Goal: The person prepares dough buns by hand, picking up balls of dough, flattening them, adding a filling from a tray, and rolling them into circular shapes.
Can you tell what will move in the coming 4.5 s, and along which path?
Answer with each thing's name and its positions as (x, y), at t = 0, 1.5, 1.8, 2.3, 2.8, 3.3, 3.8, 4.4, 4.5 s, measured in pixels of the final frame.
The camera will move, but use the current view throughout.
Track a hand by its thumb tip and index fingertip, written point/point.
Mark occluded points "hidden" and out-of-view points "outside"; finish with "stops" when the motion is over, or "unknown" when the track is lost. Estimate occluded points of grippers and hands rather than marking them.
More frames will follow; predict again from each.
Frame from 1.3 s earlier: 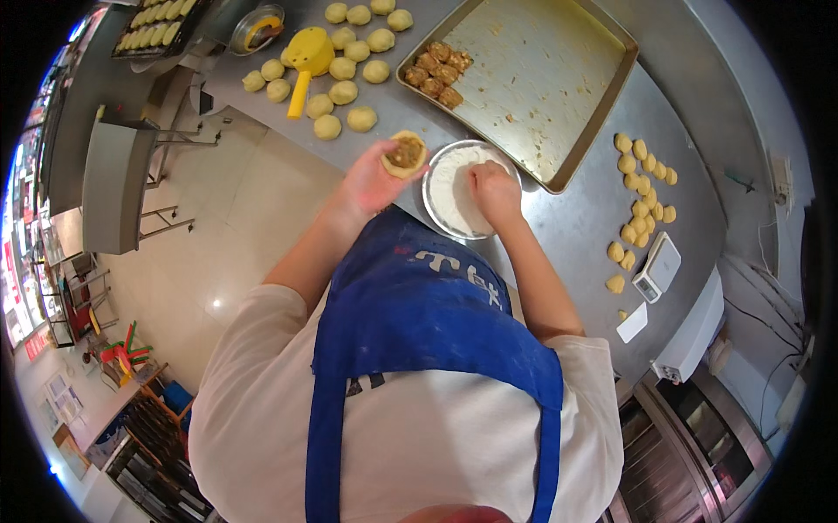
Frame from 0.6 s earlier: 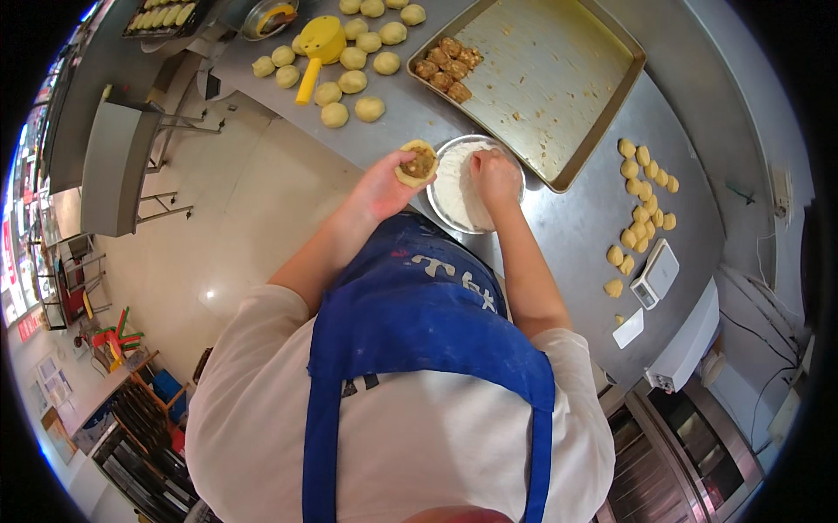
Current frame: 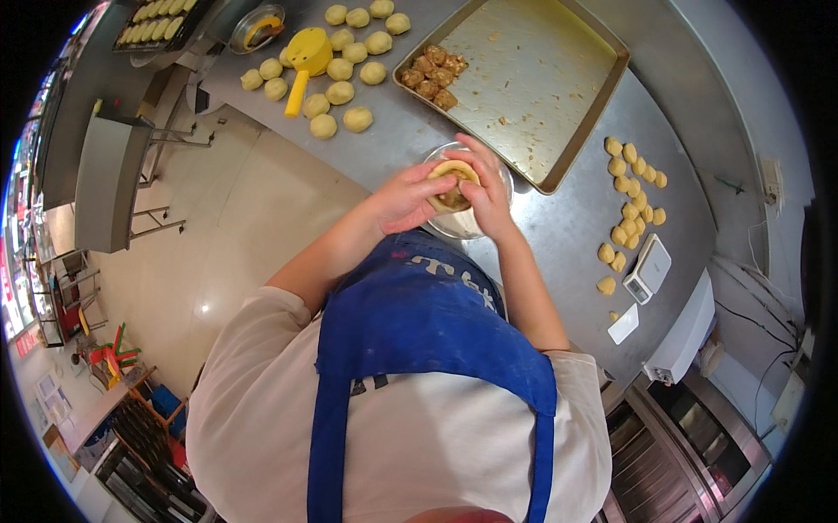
filled yellow dough bun: (453, 184) (477, 129) (491, 137) (468, 127) (461, 145) (399, 128) (353, 70) (309, 20) (309, 20)
left hand: (451, 173)/(469, 165) (480, 131)/(489, 109) (484, 134)/(493, 112) (469, 134)/(471, 97) (468, 144)/(475, 115) (386, 90)/(411, 89) outside (460, 152)/(481, 170) (457, 153)/(476, 168)
right hand: (462, 181)/(452, 162) (516, 126)/(492, 112) (516, 126)/(496, 116) (507, 120)/(477, 109) (485, 126)/(454, 116) (378, 120)/(365, 95) (444, 205)/(462, 181) (571, 161)/(572, 156) (589, 153)/(592, 147)

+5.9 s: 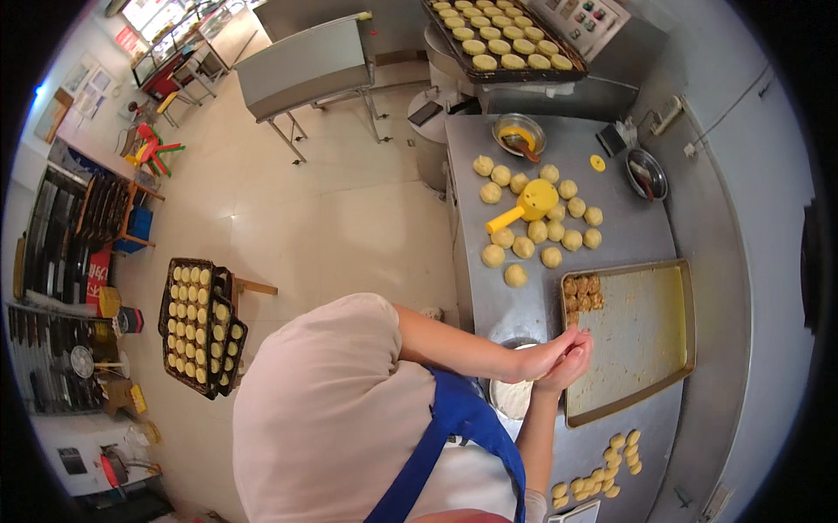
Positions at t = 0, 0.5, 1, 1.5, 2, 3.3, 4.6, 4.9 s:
yellow dough ball: (535, 374) (539, 357) (531, 356) (535, 359) (577, 356) (576, 385) (604, 395) (598, 397)
brown filling ball: (596, 301) (596, 301) (595, 299) (587, 311) (583, 348) (566, 382) (596, 389) (582, 394)
left hand: (574, 328)/(581, 360) (562, 300)/(587, 348) (535, 337)/(539, 345) (540, 349)/(545, 356) (588, 326)/(595, 350) (584, 368)/(590, 376) (595, 379)/(609, 373) (595, 384)/(610, 375)
right hand: (576, 349)/(565, 333) (559, 345)/(566, 332) (595, 298)/(603, 297) (584, 320)/(595, 306) (584, 357)/(601, 346) (576, 379)/(590, 366) (605, 399)/(611, 375) (606, 396)/(613, 375)

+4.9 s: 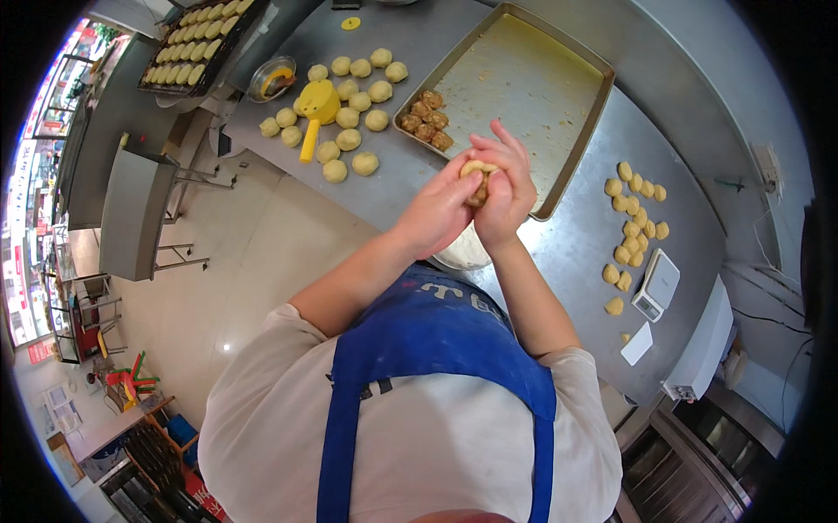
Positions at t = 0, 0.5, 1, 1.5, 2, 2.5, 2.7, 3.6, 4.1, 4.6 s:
yellow dough ball: (478, 180) (477, 170) (462, 154) (474, 157) (446, 168) (451, 137) (442, 87) (412, 54) stops
yellow dough ball: (625, 171) (625, 171) (625, 171) (625, 171) (625, 171) (625, 171) (625, 171) (500, 191) (438, 213) hidden
brown filling ball: (479, 191) (481, 174) (464, 157) hidden hidden hidden hidden hidden hidden hidden
left hand: (473, 172)/(488, 149) (469, 178)/(470, 140) (462, 163)/(461, 124) (468, 161)/(477, 135) (428, 121)/(463, 128) (446, 121)/(461, 127) (433, 65)/(446, 73) (430, 179)/(439, 177) (435, 179)/(460, 185) (411, 158)/(464, 168)
right hand: (494, 170)/(480, 146) (488, 166)/(472, 147) (479, 154)/(466, 145) (474, 158)/(465, 140) (445, 160)/(437, 136) (450, 138)/(446, 113) (500, 124)/(509, 102) (511, 201)/(518, 192) (437, 220)/(446, 201) (419, 195)/(425, 166)

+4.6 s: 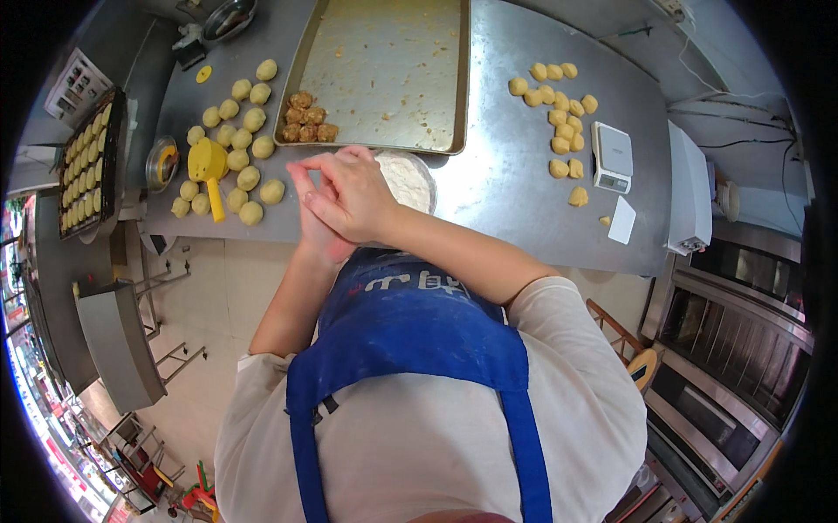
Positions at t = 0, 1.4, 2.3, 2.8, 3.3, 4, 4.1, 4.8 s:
yellow dough ball: hidden (331, 207) (391, 188) (360, 165) (361, 161) (350, 147) (355, 152) (347, 145)
brown filling ball: (327, 132) (336, 127) (388, 194) (361, 162) (363, 168) (349, 146) (355, 154) (347, 158)
left hand: (293, 168)/(346, 148) (320, 193)/(327, 189) (377, 177)/(396, 165) (349, 165)/(366, 144) (351, 156)/(366, 134) (349, 156)/(346, 122) (353, 161)/(350, 126) (347, 153)/(344, 121)
right hand: (312, 199)/(304, 169) (342, 130)/(343, 116) (384, 191)/(379, 156) (365, 161)/(354, 140) (367, 147)/(347, 148) (365, 137)/(342, 133) (356, 143)/(335, 141) (359, 131)/(333, 133)

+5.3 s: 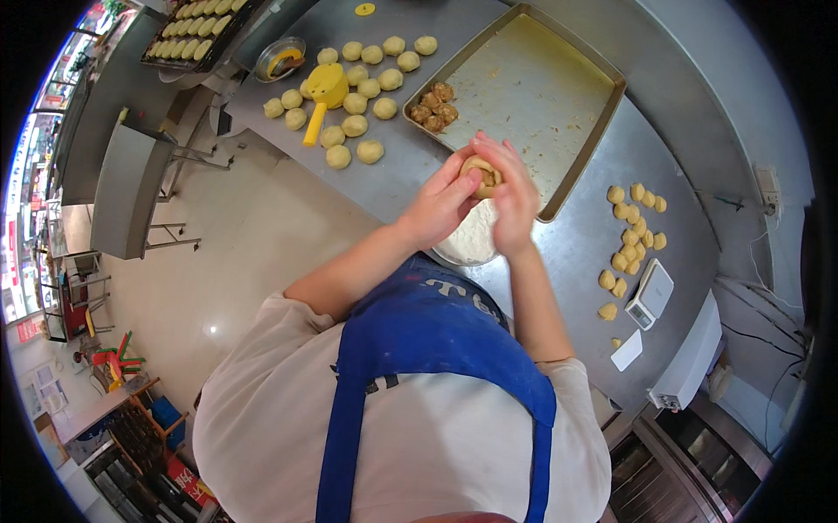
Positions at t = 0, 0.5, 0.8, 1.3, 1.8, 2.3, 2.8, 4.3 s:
yellow dough ball: (481, 177) (453, 206) (451, 191) (468, 188) (457, 192) (419, 204) (397, 166) (391, 167)
yellow dough ball: (606, 280) (606, 280) (606, 280) (606, 280) (606, 280) (606, 280) (606, 280) (440, 215)
left hand: (478, 176)/(490, 148) (447, 151)/(476, 160) (453, 153)/(472, 153) (453, 140)/(497, 162) (444, 149)/(474, 159) (428, 161)/(449, 166) (411, 166)/(407, 149) (440, 176)/(465, 189)
right hand: (514, 176)/(486, 159) (454, 201)/(448, 170) (465, 190)/(448, 166) (451, 212)/(478, 159) (450, 199)/(466, 160) (425, 192)/(416, 170) (451, 255)/(464, 230) (438, 228)/(448, 216)

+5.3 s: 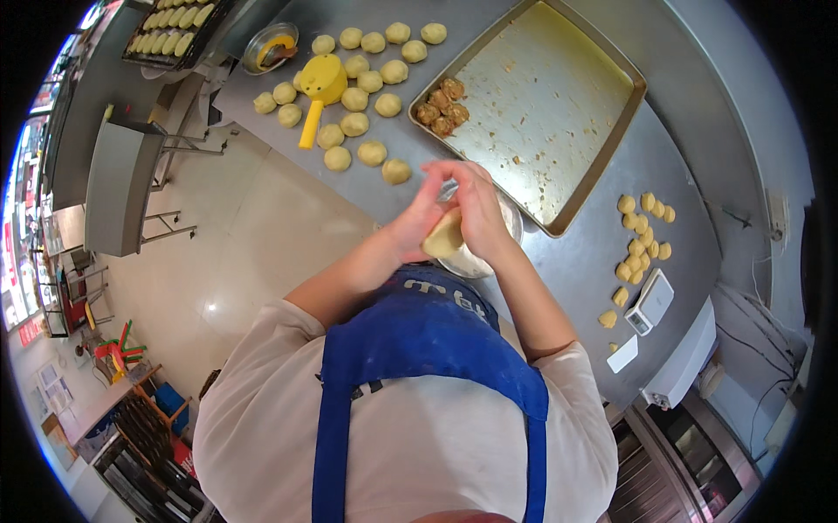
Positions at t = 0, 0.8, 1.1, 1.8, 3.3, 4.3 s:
yellow dough ball: (444, 234) (405, 170) (436, 169) (511, 273) (526, 259) (488, 267)
brown filling ball: (452, 88) (460, 92) (446, 169) (493, 231) hidden (504, 222)
left hand: (418, 164)/(485, 184) (409, 170)/(417, 166) (437, 159)/(449, 154) (483, 211)/(506, 206) (501, 224)/(520, 190) (482, 230)/(491, 179)
right hand: (441, 189)/(438, 168) (455, 90)/(471, 85) (449, 171)/(460, 140) (490, 247)/(501, 213) (519, 218)/(505, 198) (495, 219)/(482, 192)

